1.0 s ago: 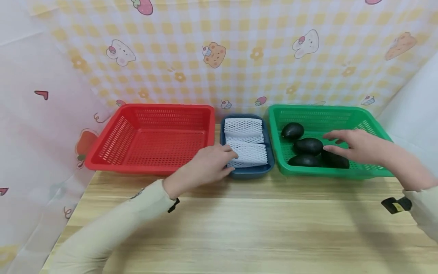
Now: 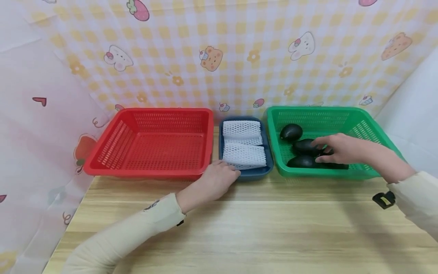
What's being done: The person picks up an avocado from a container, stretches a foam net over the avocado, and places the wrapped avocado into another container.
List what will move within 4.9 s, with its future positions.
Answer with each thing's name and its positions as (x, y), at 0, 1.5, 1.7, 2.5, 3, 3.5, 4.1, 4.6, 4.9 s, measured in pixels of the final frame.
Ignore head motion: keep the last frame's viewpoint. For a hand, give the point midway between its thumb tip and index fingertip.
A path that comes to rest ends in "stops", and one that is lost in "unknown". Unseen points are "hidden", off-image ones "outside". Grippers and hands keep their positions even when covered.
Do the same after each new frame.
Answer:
dark avocado: (302, 162) (302, 162) (302, 162) (300, 161) (300, 161) (301, 160) (303, 151) (302, 144) (299, 144)
right hand: (312, 155) (301, 157) (300, 158) (300, 164) (299, 164) (300, 165) (302, 151) (304, 144) (300, 145)

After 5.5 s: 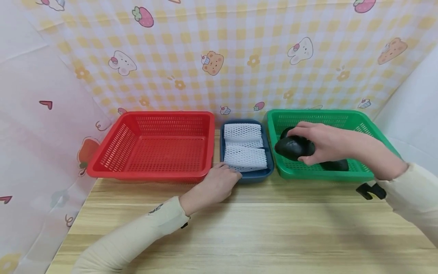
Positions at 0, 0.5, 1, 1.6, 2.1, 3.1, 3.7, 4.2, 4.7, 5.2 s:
dark avocado: (292, 148) (286, 157) (280, 162) (276, 173) (272, 179) (264, 197) (265, 201) stops
left hand: (235, 182) (235, 182) (235, 183) (235, 185) (235, 185) (235, 184) (235, 184) (235, 183) (235, 183) (243, 173)
right hand: (292, 150) (285, 160) (279, 165) (274, 174) (270, 180) (263, 198) (263, 203) stops

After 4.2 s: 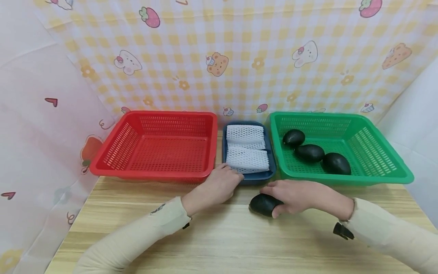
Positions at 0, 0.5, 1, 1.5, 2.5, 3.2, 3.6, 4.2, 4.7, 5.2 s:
left hand: (237, 184) (237, 184) (245, 175) (250, 165) (253, 159) (246, 159) stops

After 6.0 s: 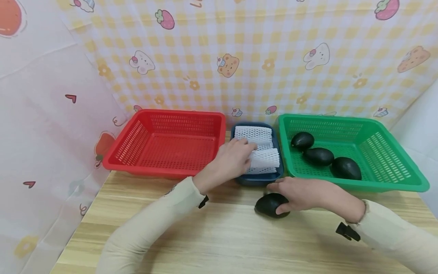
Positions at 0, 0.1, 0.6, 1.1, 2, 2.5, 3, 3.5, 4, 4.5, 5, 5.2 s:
white foam net sleeve: (258, 158) (258, 157) (254, 152) (254, 146) (256, 147) (255, 150) (254, 156) (251, 156) (246, 151) (240, 158) (244, 151) (240, 149)
left hand: (252, 157) (252, 156) (247, 151) (244, 146) (245, 145) (246, 146) (247, 156) (231, 155) (219, 136) stops
right hand: (270, 204) (270, 204) (272, 193) (278, 173) (274, 158) (272, 162) (277, 161) (278, 162) (274, 172) (267, 191) (272, 171) (271, 176)

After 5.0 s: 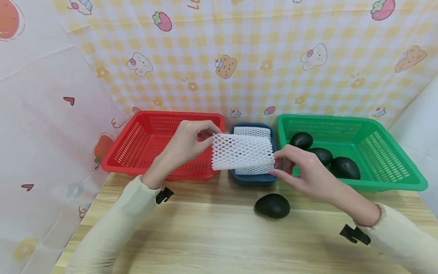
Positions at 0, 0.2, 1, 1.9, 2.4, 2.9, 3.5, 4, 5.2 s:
dark avocado: (272, 205) (272, 205) (271, 206) (271, 208) (270, 209) (271, 210) (272, 209) (275, 195) (287, 162)
right hand: (270, 171) (270, 177) (271, 208) (268, 211) (267, 212) (267, 213) (268, 212) (273, 198) (287, 164)

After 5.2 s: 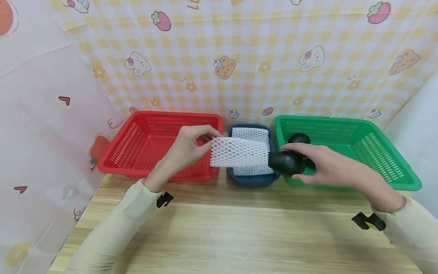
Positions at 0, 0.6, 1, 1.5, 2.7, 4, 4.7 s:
dark avocado: (286, 162) (288, 158) (286, 159) (283, 158) (274, 158) (267, 158) (265, 153)
white foam net sleeve: (239, 152) (241, 152) (242, 153) (245, 155) (246, 158) (253, 157) (252, 153)
left hand: (217, 142) (219, 142) (222, 142) (224, 143) (226, 147) (257, 159) (253, 155)
right hand: (286, 165) (289, 160) (287, 160) (283, 159) (273, 160) (270, 154) (272, 152)

